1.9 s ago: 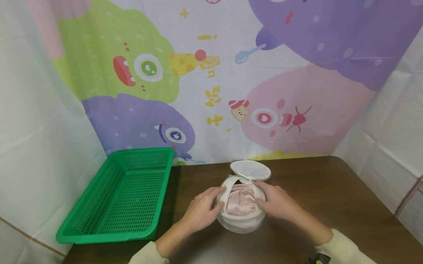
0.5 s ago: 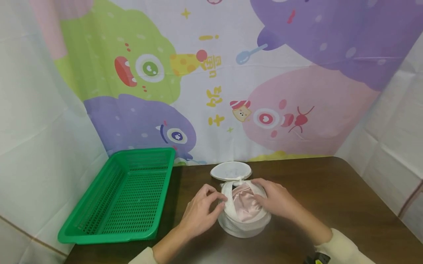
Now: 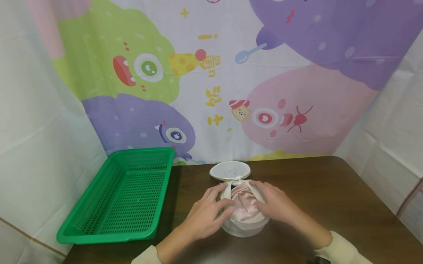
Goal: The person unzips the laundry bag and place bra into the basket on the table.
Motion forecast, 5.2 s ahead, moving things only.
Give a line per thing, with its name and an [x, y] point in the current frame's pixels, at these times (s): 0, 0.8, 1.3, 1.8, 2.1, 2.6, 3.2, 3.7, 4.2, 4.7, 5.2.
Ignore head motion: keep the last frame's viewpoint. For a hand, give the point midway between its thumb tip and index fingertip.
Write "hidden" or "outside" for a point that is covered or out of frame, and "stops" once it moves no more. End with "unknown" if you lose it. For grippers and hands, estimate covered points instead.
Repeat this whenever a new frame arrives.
left hand: [231, 202] [216, 197] [222, 192] [228, 186] [230, 184] [233, 186] [235, 193] [235, 192] [234, 197] stops
right hand: [248, 189] [259, 186] [253, 186] [252, 186] [252, 187] stops

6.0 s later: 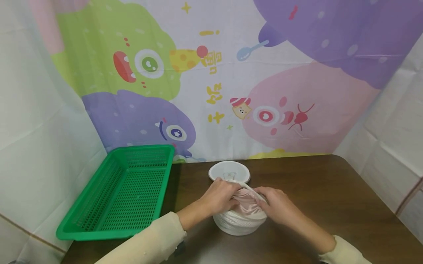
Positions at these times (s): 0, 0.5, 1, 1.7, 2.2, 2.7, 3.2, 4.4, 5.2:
pink satin bra: [246, 201] [247, 198] [244, 195] [241, 195] [241, 198] [241, 197] [239, 194] [235, 180] [232, 171]
left hand: [235, 195] [234, 189] [227, 182] [222, 183] [227, 186] [226, 185] [224, 181] [216, 168] [213, 161]

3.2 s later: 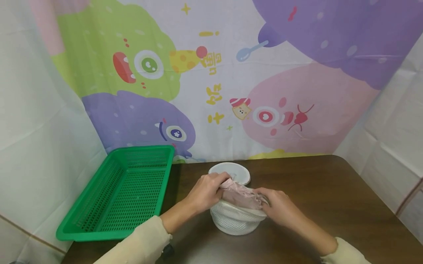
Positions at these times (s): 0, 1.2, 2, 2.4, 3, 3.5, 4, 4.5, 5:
pink satin bra: [239, 195] [235, 181] [232, 172] [230, 172] [223, 168] [218, 168] [211, 166] [203, 165] [197, 165]
left hand: [224, 181] [216, 168] [213, 161] [212, 162] [207, 159] [203, 158] [196, 158] [189, 156] [183, 155]

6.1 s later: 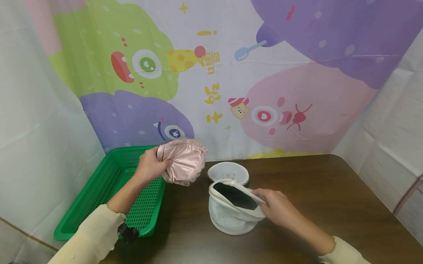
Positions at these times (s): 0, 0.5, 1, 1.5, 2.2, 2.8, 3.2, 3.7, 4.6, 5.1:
pink satin bra: [182, 161] [177, 159] [172, 157] [167, 155] [158, 155] [152, 155] [149, 156] [148, 157] [145, 165] [145, 167]
left hand: [169, 153] [165, 152] [159, 151] [154, 151] [146, 152] [140, 154] [136, 156] [135, 156] [133, 164] [134, 165]

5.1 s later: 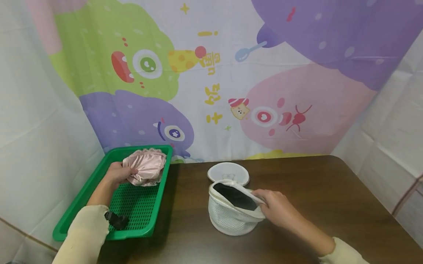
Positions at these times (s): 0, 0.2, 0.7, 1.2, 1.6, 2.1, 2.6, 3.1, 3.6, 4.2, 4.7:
pink satin bra: [145, 167] [145, 169] [145, 173] [145, 176] stops
left hand: [134, 166] [134, 167] [137, 171] [138, 173] [137, 170] [132, 164] [133, 164] [135, 164] [134, 161] [135, 155] [143, 154]

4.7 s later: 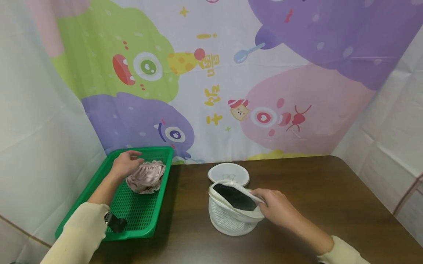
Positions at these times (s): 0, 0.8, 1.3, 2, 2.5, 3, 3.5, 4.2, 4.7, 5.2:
left hand: [144, 155] [165, 156] [176, 157] [198, 167] [207, 171] [215, 175] [220, 181] [218, 186] [218, 187] [220, 191]

